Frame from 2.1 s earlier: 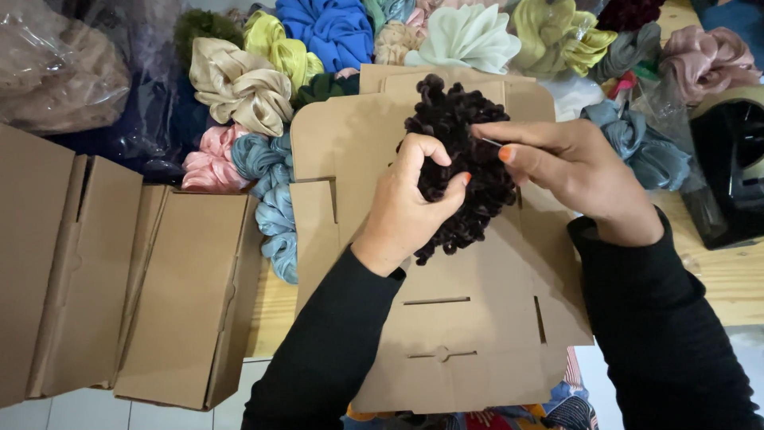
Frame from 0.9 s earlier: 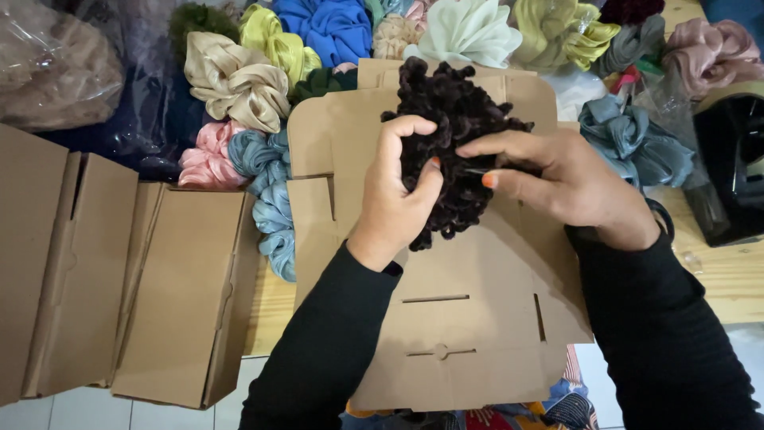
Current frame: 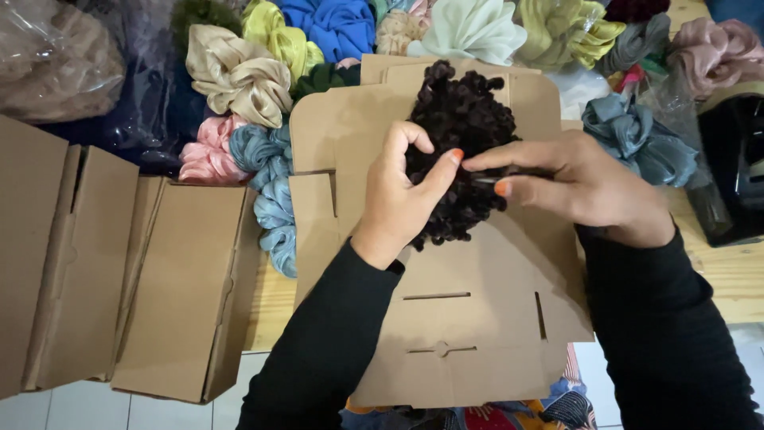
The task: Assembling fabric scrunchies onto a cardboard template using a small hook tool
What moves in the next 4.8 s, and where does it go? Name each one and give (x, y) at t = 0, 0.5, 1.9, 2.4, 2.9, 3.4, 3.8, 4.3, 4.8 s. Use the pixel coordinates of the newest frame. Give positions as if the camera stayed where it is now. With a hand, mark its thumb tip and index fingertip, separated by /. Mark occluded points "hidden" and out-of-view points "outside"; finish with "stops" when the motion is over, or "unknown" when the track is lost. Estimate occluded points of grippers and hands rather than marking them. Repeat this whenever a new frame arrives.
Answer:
dark brown curly scrunchie: (460, 150) (463, 155) (458, 167) (453, 148) (457, 143) (462, 145) (455, 143) (463, 146) (460, 154)
small metal hook tool: (487, 180) (490, 148) (481, 186) (496, 153) (480, 184) (490, 148) (491, 138) (485, 159) (485, 170)
left hand: (452, 155)/(423, 154) (457, 176)/(442, 162) (448, 153)/(428, 167) (435, 155)/(455, 125) (455, 154)/(452, 118) (465, 160)/(460, 125) (449, 154)/(438, 133) (454, 162)/(451, 153) (451, 148)/(436, 162)
right hand: (499, 188)/(469, 163) (502, 156)/(479, 150) (493, 192)/(464, 169) (508, 162)/(477, 137) (493, 187)/(463, 164) (499, 156)/(477, 141) (505, 147)/(489, 132) (498, 161)/(473, 129) (495, 172)/(466, 143)

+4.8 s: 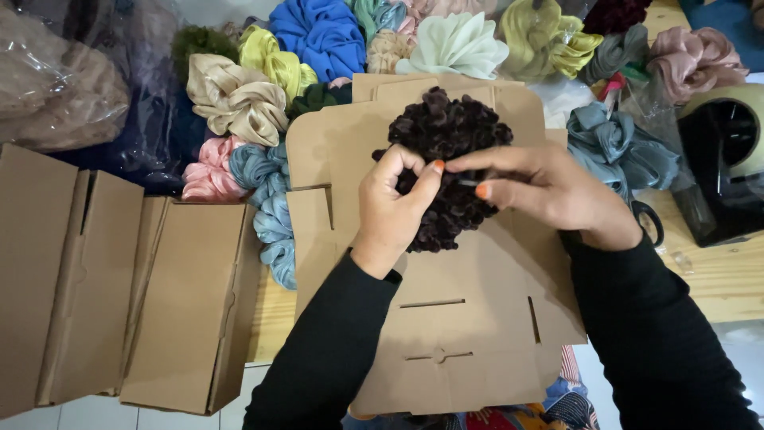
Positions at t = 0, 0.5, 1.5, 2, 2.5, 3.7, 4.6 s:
small metal hook tool: (469, 183) (478, 167) (468, 152) (472, 153) (451, 189) (456, 188) (470, 174)
left hand: (437, 162)/(424, 176) (441, 176)/(423, 188) (422, 170)/(418, 160) (413, 168)/(410, 160) (436, 157)/(414, 152) (416, 150)/(408, 139) (450, 179)/(420, 136)
right hand: (478, 184)/(450, 158) (492, 172)/(462, 159) (480, 153)/(454, 149) (483, 158)/(462, 147) (462, 187)/(432, 155) (471, 189)/(442, 163) (486, 183)/(462, 164)

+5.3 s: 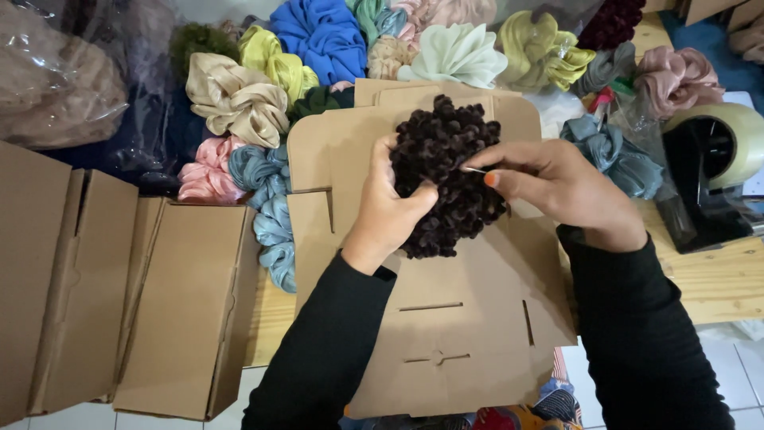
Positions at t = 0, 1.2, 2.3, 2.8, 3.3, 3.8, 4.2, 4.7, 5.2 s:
small metal hook tool: (476, 170) (475, 172) (482, 182) (478, 175) (479, 176) (495, 169) (473, 202) (503, 165) (490, 187)
left hand: (430, 182)/(411, 143) (436, 165)/(411, 143) (442, 198)/(434, 174) (458, 182)/(421, 198) (442, 192)/(426, 199) (425, 179)/(416, 170) (444, 173)/(415, 178) (449, 190)/(424, 173) (449, 182)/(418, 176)
right hand: (490, 177)/(470, 166) (490, 180)/(468, 168) (497, 189)/(465, 176) (493, 181)/(466, 169) (487, 183)/(474, 185) (508, 173)/(476, 173) (490, 209)/(461, 189) (519, 171)/(487, 150) (505, 197)/(475, 184)

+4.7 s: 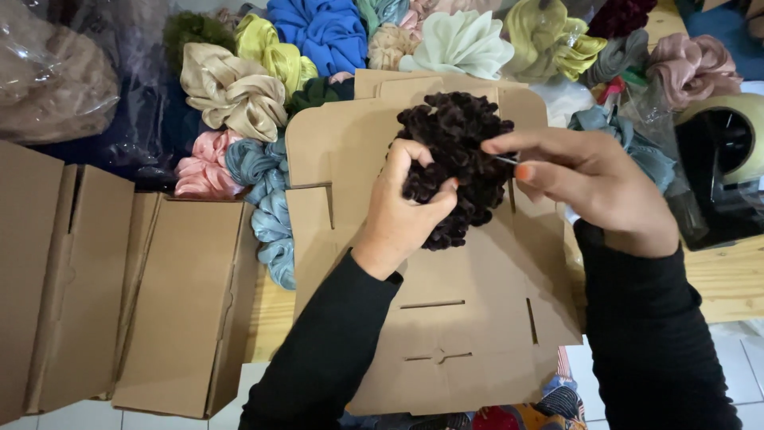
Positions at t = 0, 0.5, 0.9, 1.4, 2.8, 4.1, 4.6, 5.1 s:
small metal hook tool: (507, 160) (494, 184) (498, 164) (472, 193) (477, 176) (484, 172) (490, 168) (480, 178)
left hand: (451, 186)/(425, 169) (451, 177)/(419, 172) (454, 182)/(425, 174) (457, 173)/(418, 183) (430, 171)/(420, 132) (444, 169)/(433, 180) (438, 173)/(416, 173) (444, 176)/(424, 127)
right hand: (524, 167)/(490, 144) (509, 194)/(478, 180) (514, 175)/(485, 165) (488, 203)/(460, 174) (499, 186)/(473, 172) (496, 180)/(476, 166) (504, 176)/(479, 168) (497, 186)/(468, 162)

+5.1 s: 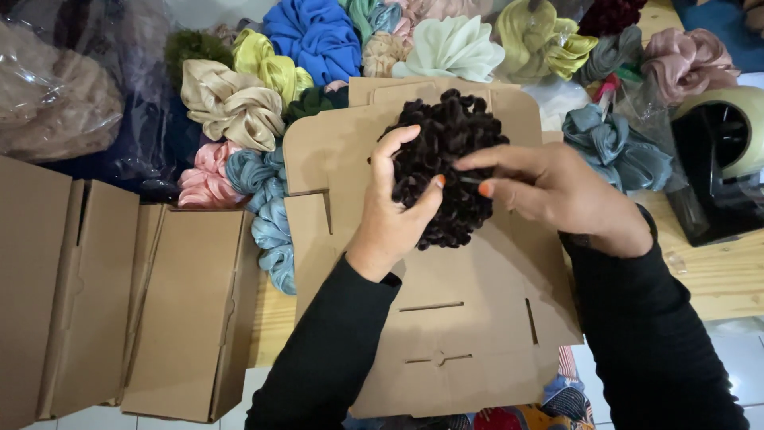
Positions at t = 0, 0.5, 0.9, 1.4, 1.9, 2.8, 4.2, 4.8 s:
dark brown curly scrunchie: (444, 167) (444, 167) (444, 168) (442, 167) (443, 166) (435, 156) (442, 150) (440, 170)
small metal hook tool: (472, 180) (471, 191) (480, 171) (481, 170) (474, 168) (470, 182) (490, 153) (473, 173)
left hand: (436, 179)/(414, 132) (435, 183)/(440, 158) (440, 186)/(445, 177) (430, 189)/(450, 180) (433, 190)/(452, 181) (427, 170)/(405, 126) (433, 193)/(440, 190) (438, 183)/(417, 173)
right hand: (488, 187)/(459, 165) (485, 196)/(454, 175) (495, 177)/(471, 155) (495, 176)/(461, 169) (488, 178)/(464, 165) (488, 189)/(459, 163) (501, 162)/(480, 144) (481, 181)/(475, 188)

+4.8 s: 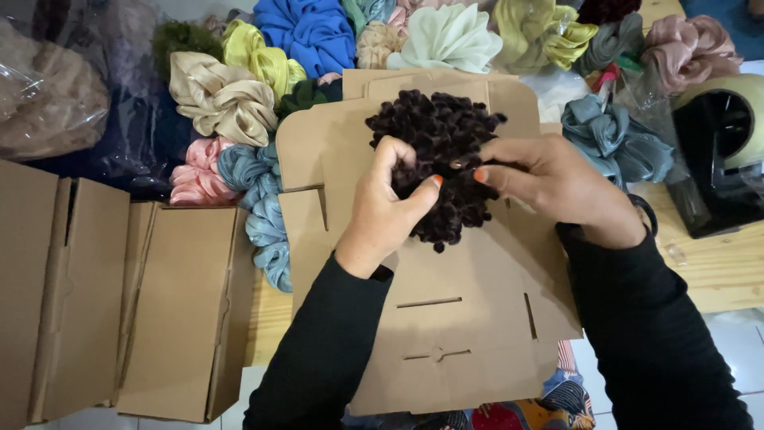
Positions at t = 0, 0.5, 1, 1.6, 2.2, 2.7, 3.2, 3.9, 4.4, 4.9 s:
small metal hook tool: (469, 166) (476, 173) (479, 183) (482, 173) (459, 193) (486, 159) (477, 168) (475, 183) (470, 173) (468, 171)
left hand: (433, 177)/(412, 167) (426, 171)/(399, 163) (434, 177)/(405, 164) (427, 173)/(399, 164) (435, 171)/(397, 137) (415, 185)/(398, 138) (436, 178)/(402, 140) (434, 169)/(400, 140) (440, 178)/(408, 142) (434, 171)/(407, 145)
right hand: (477, 175)/(472, 181) (495, 181)/(463, 149) (491, 188)/(457, 172) (501, 182)/(464, 170) (471, 204)/(445, 172) (498, 165)/(472, 152) (490, 175)/(464, 167) (491, 190)/(458, 179) (489, 184)/(463, 175) (482, 180)/(459, 172)

